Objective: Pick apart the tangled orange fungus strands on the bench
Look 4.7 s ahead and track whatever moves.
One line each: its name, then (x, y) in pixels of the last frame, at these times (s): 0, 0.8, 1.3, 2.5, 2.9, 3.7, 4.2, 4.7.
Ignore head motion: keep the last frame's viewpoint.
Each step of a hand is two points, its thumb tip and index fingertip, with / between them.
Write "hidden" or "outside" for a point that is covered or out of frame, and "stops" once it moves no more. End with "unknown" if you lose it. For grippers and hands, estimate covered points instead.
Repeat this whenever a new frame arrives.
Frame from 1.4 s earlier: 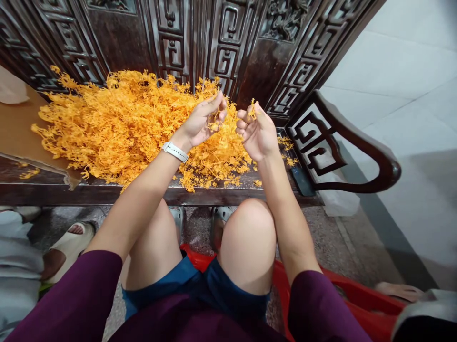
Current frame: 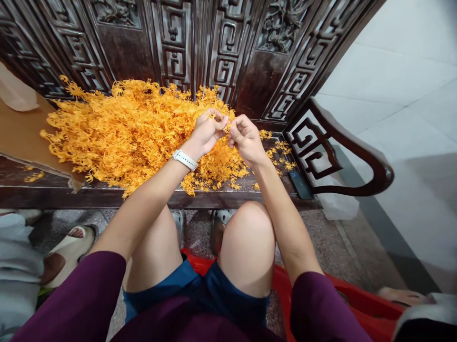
tangled orange fungus sprig: (224, 124) (210, 120) (220, 119) (222, 127) (228, 130) (210, 111) (222, 118) (221, 132)
left hand: (225, 125)/(216, 115) (220, 108)/(220, 109) (227, 117)/(225, 112) (235, 130)/(223, 131) (239, 136)/(227, 135) (226, 104)/(218, 109) (239, 114)/(227, 120) (237, 115)/(226, 123)
right hand: (230, 124)/(233, 130) (251, 116)/(251, 123) (229, 126)/(226, 130) (231, 125)/(232, 129) (243, 133)/(240, 134) (253, 114)/(256, 116) (236, 118)/(238, 126) (236, 123)/(237, 130)

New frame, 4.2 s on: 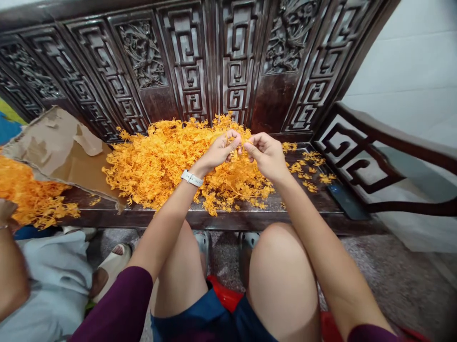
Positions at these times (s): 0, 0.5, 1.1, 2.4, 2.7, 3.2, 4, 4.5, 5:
tangled orange fungus sprig: (232, 143) (232, 156) (219, 145) (227, 149) (231, 149) (236, 148) (219, 141) (222, 142) (229, 143)
small orange fungus piece: hidden hidden (270, 135) (290, 138) hidden hidden hidden hidden hidden
left hand: (247, 138)/(238, 143) (244, 139)/(236, 146) (222, 125)/(223, 130) (233, 135)/(232, 141) (237, 136)/(235, 142) (251, 146)/(243, 154) (222, 123)/(224, 133) (226, 129)/(226, 135) (240, 141)/(234, 140)
right hand: (243, 142)/(249, 147) (243, 147)/(248, 152) (271, 127)/(273, 139) (286, 137)/(281, 135) (276, 133)/(271, 140) (244, 143)/(251, 151) (252, 139)/(258, 149) (266, 132)/(260, 140) (243, 149)/(245, 151)

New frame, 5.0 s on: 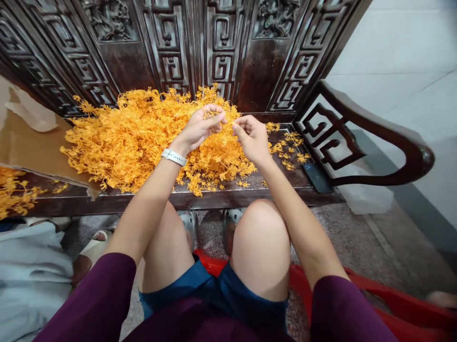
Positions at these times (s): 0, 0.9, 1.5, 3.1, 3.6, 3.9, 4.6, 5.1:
tangled orange fungus sprig: (216, 118) (212, 133) (205, 124) (223, 129) (219, 132) (211, 123) (213, 122) (219, 127)
left hand: (227, 116)/(221, 114) (223, 143)/(214, 145) (218, 125)/(214, 130) unknown
right hand: (231, 123)/(232, 128) (220, 130)/(225, 140) (237, 125)/(239, 127) (230, 122)/(234, 130) (226, 131)/(230, 138) (244, 127)/(244, 129) (241, 120)/(241, 122) (235, 127)/(238, 132)

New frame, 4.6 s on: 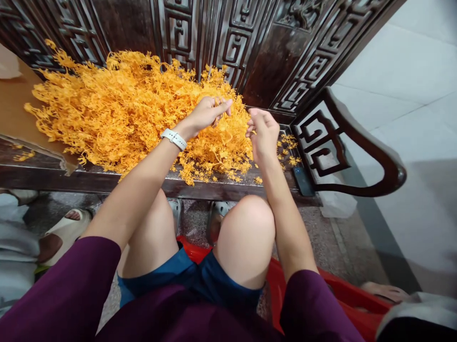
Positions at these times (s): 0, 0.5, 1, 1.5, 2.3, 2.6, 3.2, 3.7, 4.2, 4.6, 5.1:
tangled orange fungus sprig: (220, 107) (226, 114) (231, 116) (216, 117) (214, 109) (214, 105) (215, 109) (225, 119) (227, 119) (224, 122) (206, 107)
left hand: (234, 98)/(228, 115) (241, 128)/(223, 118) (246, 114)/(236, 127) (230, 100)/(222, 108) (229, 88)/(224, 105) (226, 89)/(223, 106) (228, 85)/(225, 111) (238, 108)/(230, 119) (237, 102)/(233, 114) (230, 98)/(228, 109) (208, 73)/(207, 95)
right hand: (252, 111)/(251, 113) (246, 117)/(245, 123) (244, 115)/(244, 123) (262, 113)/(256, 119) (274, 106)/(266, 109) (243, 121)/(247, 120) (275, 107)/(262, 107) (224, 123)/(230, 123) (229, 121)/(234, 125) (230, 122)/(233, 125) (220, 130)/(225, 132)

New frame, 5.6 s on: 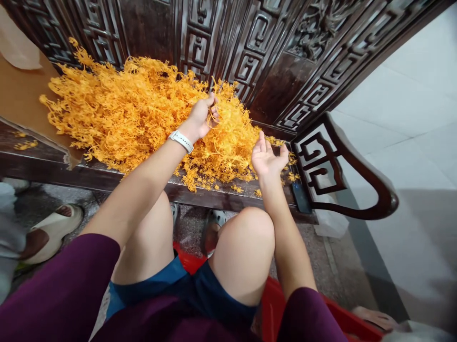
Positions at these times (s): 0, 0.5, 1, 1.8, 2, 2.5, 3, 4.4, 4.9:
tangled orange fungus sprig: (212, 114) (225, 118) (243, 126) (224, 128) (220, 129) (224, 128) (233, 135) (222, 122) (228, 126)
left hand: (213, 77)/(216, 101) (231, 88)/(232, 112) (254, 131)/(242, 126) unknown
right hand: (286, 140)/(273, 134) (246, 130)/(254, 125) (261, 126)/(259, 126) (267, 129)/(266, 125) (273, 129)/(270, 124) (279, 131)/(278, 128) (241, 137)/(242, 138) (261, 133)/(258, 138) (269, 132)/(264, 133)

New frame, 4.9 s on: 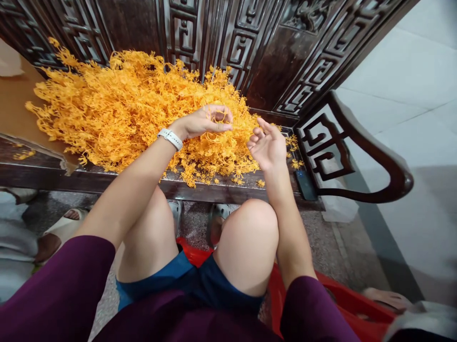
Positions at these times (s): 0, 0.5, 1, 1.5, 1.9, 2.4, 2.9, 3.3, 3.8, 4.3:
tangled orange fungus sprig: (220, 118) (227, 120) (230, 130) (227, 136) (214, 130) (213, 116) (216, 117) (220, 116) (230, 126) (229, 135)
left hand: (232, 133)/(229, 124) (237, 130)/(233, 126) (234, 152)/(233, 136) (223, 155)/(224, 145) (218, 147)/(221, 139) (219, 131)/(223, 121) (224, 133)/(229, 124) (220, 134)/(231, 123) (238, 140)/(230, 139) (238, 150)/(227, 149)
right hand: (264, 120)/(259, 121) (238, 128)/(237, 130) (239, 131)/(237, 139) (235, 145)/(235, 154) (247, 141)/(243, 147) (274, 129)/(279, 137) (237, 131)/(236, 130) (234, 129)/(236, 134) (239, 127)/(242, 138) (242, 136)/(242, 144)

